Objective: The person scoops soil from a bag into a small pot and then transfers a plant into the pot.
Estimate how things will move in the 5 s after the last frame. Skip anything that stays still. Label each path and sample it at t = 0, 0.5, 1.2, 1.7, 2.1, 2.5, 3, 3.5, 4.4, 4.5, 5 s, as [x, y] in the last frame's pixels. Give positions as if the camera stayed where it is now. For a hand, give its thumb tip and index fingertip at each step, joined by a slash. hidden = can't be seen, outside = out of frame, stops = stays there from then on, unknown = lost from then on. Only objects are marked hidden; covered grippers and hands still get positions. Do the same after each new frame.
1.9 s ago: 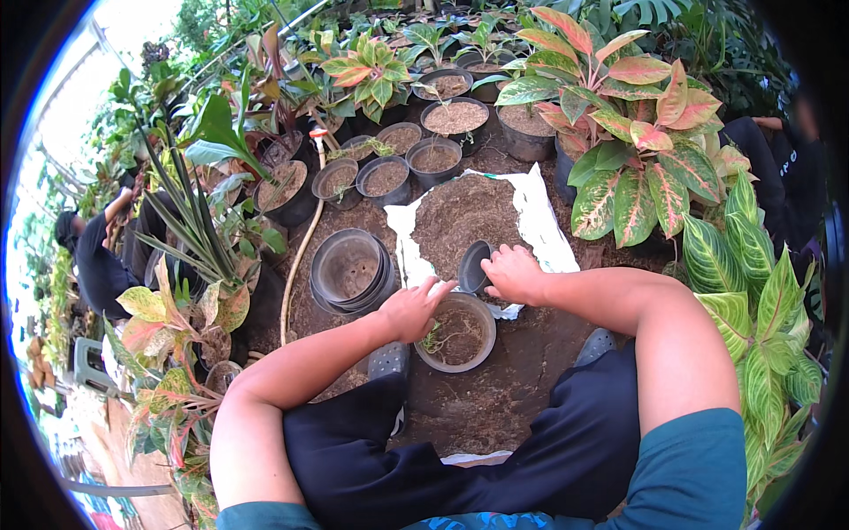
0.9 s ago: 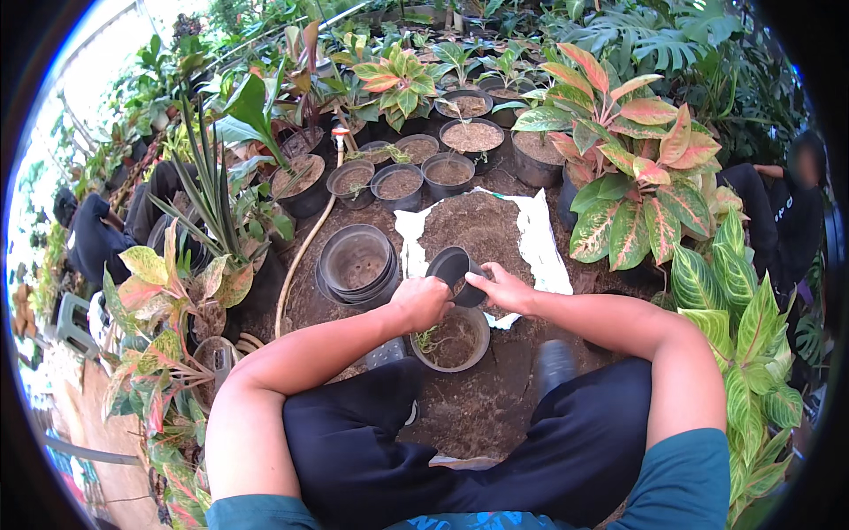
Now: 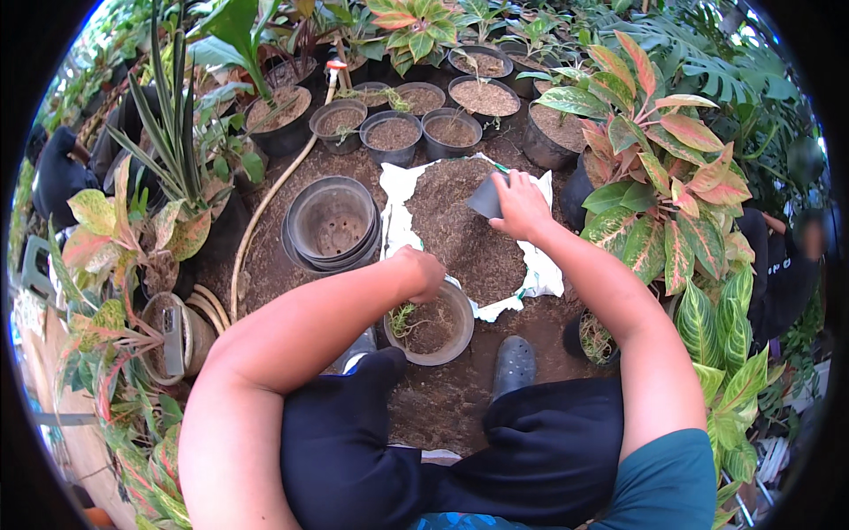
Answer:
small black plastic scoop pot: [488, 199] [508, 216] [496, 225] [517, 260] [506, 285] [491, 278] [490, 245] [501, 238] [507, 250] [503, 248] [490, 254]
left hand: [407, 294]/[416, 288] [391, 303]/[401, 297] [398, 308]/[407, 304] [392, 306]/[401, 301] [400, 304]/[397, 299] [397, 303]/[405, 300] [399, 305]/[409, 301] [402, 306]/[411, 300] [397, 301]/[402, 299] [396, 302]/[400, 300] [362, 320]/[403, 287]
right hand: [498, 222]/[498, 175] [503, 233]/[526, 203] [501, 254]/[504, 218] [504, 259]/[530, 238] [494, 262]/[508, 277] [493, 249]/[492, 265] [497, 242]/[516, 231] [522, 228]/[519, 231] [520, 237]/[517, 240] [521, 235]/[515, 239] [505, 242]/[504, 241]

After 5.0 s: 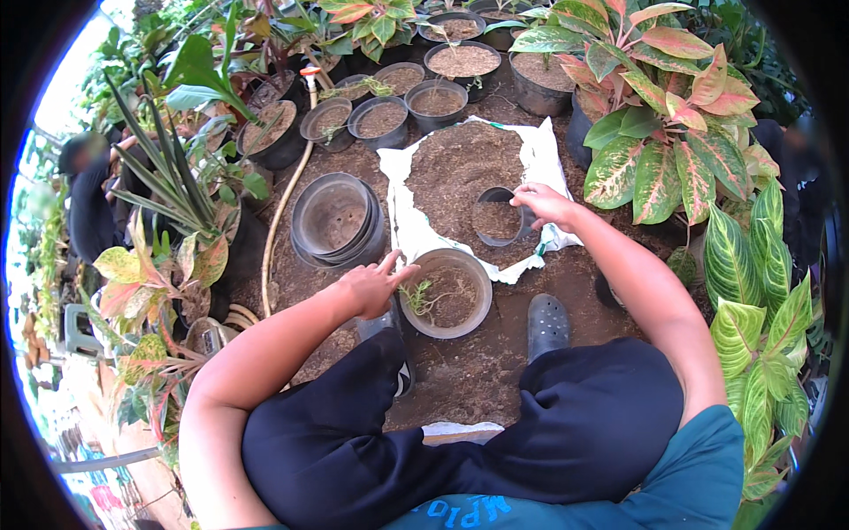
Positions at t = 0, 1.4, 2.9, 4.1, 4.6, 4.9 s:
small black plastic scoop pot: [500, 216] [465, 263] [460, 263] [463, 263] [470, 263] [478, 259]
small green seedling: [421, 297] [421, 297] [446, 305] [446, 316] [443, 288] [455, 291]
left hand: [382, 306]/[417, 266] [365, 281]/[371, 262] [454, 318]/[434, 312] [434, 296]/[426, 292] [442, 292]/[438, 276] [457, 301]/[458, 288]
right hand: [512, 200]/[513, 200] [458, 254]/[479, 220] [454, 272]/[460, 228] [458, 275]/[458, 231] [460, 260]/[466, 227] [469, 238]/[484, 217]

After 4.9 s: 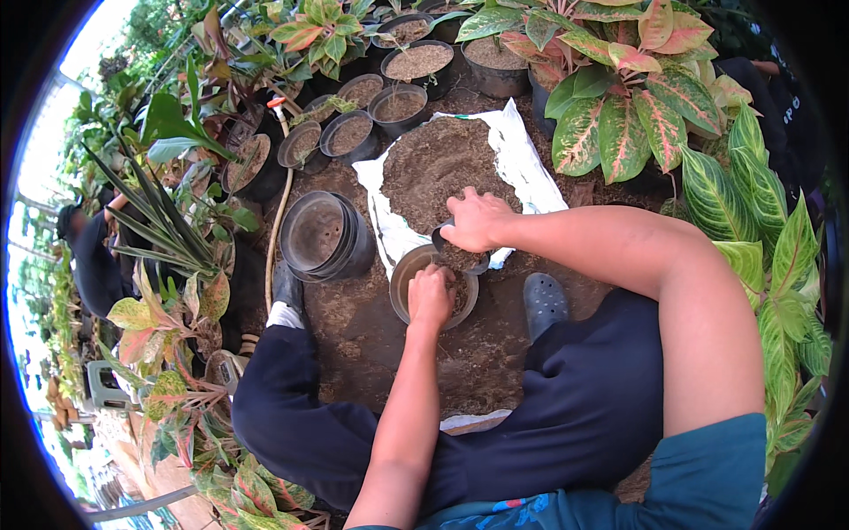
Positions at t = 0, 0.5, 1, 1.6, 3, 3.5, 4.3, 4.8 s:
small black plastic scoop pot: [459, 249] [462, 251] [462, 255] [459, 258] [468, 261] [477, 245] [517, 244] [540, 246]
wide gray-brown plant pot: [434, 288] [434, 288] [434, 288] [434, 288] [434, 288] [434, 288] [438, 282] [501, 285]
small green seedling: [448, 285] [433, 279] hidden hidden hidden hidden [423, 294] [475, 289]
left hand: [451, 294]/[450, 281] [443, 297]/[444, 298] [428, 287]/[429, 281] [456, 311]/[431, 302] [459, 313]/[437, 299] [460, 309]/[439, 296] [417, 300]/[401, 282] [460, 280]/[462, 269]
right hand: [446, 231]/[459, 208] [446, 235]/[457, 211] [451, 242]/[456, 217] [445, 249]/[447, 221] [458, 256]/[457, 227] [456, 228]/[480, 201] [527, 243]/[541, 229] [544, 255]/[563, 209]

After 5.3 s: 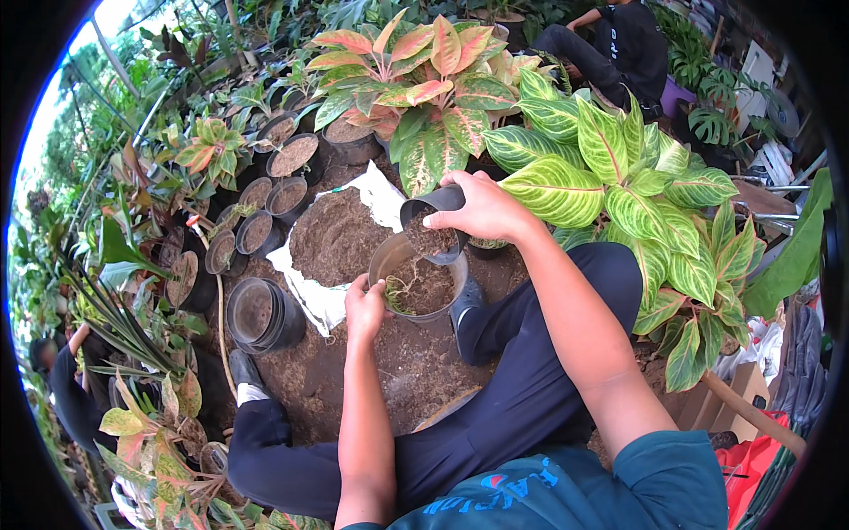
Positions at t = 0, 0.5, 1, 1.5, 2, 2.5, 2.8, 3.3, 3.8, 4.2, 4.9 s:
small black plastic scoop pot: [434, 224] [430, 224] [430, 207] [441, 197] [443, 197] [443, 196] [426, 201] [377, 258] [385, 297] [365, 311] [356, 294]
wide gray-brown plant pot: [418, 277] [426, 264] [425, 262] [422, 259] [423, 252] [423, 251] [419, 255] [378, 300] [372, 335] stops
small green seedling: [395, 290] [400, 284] [399, 280] [395, 280] [397, 272] [395, 273] [393, 279] [368, 324] [363, 340] stops
left hand: [381, 281]/[381, 276] [384, 269]/[385, 262] [380, 267]/[383, 260] [369, 265]/[371, 256] [376, 265]/[375, 257] [375, 264]/[376, 257] [375, 267]/[374, 262] [351, 316]/[344, 313] [351, 339]/[340, 335] [374, 356]/[358, 345] [375, 356]/[366, 350]
right hand: [432, 227]/[451, 181] [432, 235]/[440, 183] [431, 222]/[441, 169] [439, 217]/[451, 163] [444, 215]/[456, 159] [439, 216]/[453, 162] [428, 221]/[446, 159] [382, 282]/[387, 217] [390, 315]/[390, 266] [380, 335]/[362, 289] [368, 314]/[354, 268]

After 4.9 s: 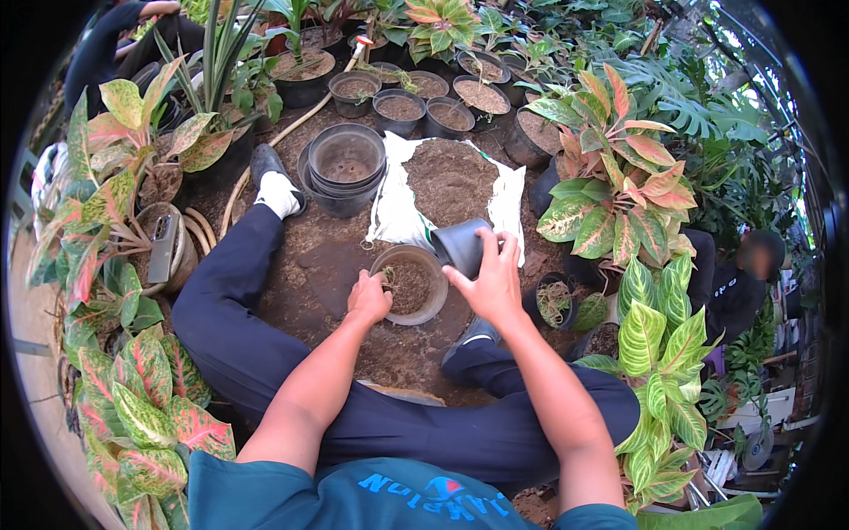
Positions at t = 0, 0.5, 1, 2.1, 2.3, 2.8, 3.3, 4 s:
small black plastic scoop pot: [462, 248] [499, 241] [455, 215] [448, 224] [452, 235] [462, 196] [414, 230] [428, 237]
left hand: [388, 295]/[384, 283] [379, 290]/[379, 280] [379, 283]/[374, 281] [377, 278]/[374, 274] [380, 275]/[376, 271] [389, 284]/[384, 270] [392, 286]/[386, 282] [393, 302]/[383, 274]
right hand: [451, 271]/[483, 231] [492, 241]/[514, 212] [460, 231]/[464, 192] [450, 246]/[451, 215] [455, 242]/[470, 221] [469, 195]/[479, 181] [427, 254]/[419, 210] [434, 262]/[432, 214]

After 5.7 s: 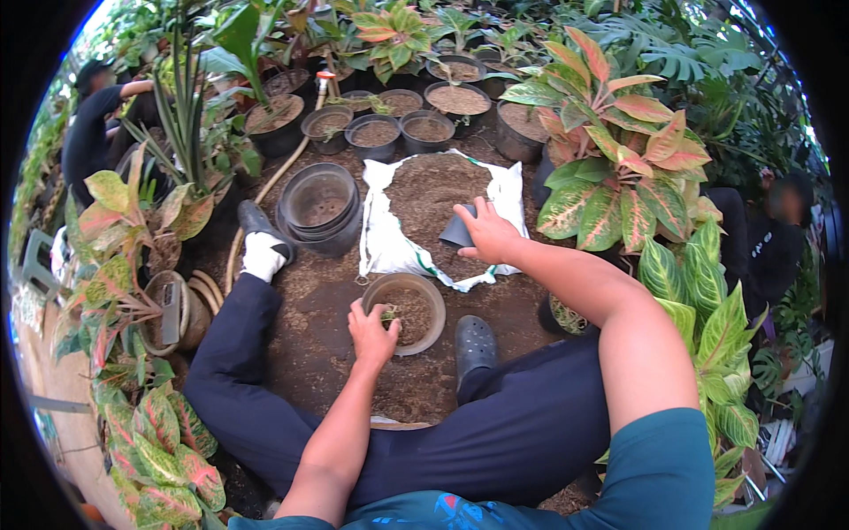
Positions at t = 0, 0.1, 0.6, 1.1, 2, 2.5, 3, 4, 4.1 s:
small black plastic scoop pot: [459, 229] [464, 234] [462, 224] [438, 229] [437, 244] [437, 259] [443, 250] [422, 266] [419, 266]
left hand: [397, 322]/[386, 308] [396, 321]/[386, 308] [406, 317]/[396, 302] [405, 316]/[396, 298] [407, 312]/[397, 292] [403, 314]/[393, 294] stops
right hand: [465, 253]/[458, 209] [464, 255]/[472, 213] [452, 247]/[475, 211] [443, 261]/[440, 219] [446, 267]/[435, 236] [444, 272]/[434, 241] [446, 252]/[454, 228] [424, 272]/[424, 237] [422, 273]/[422, 238]

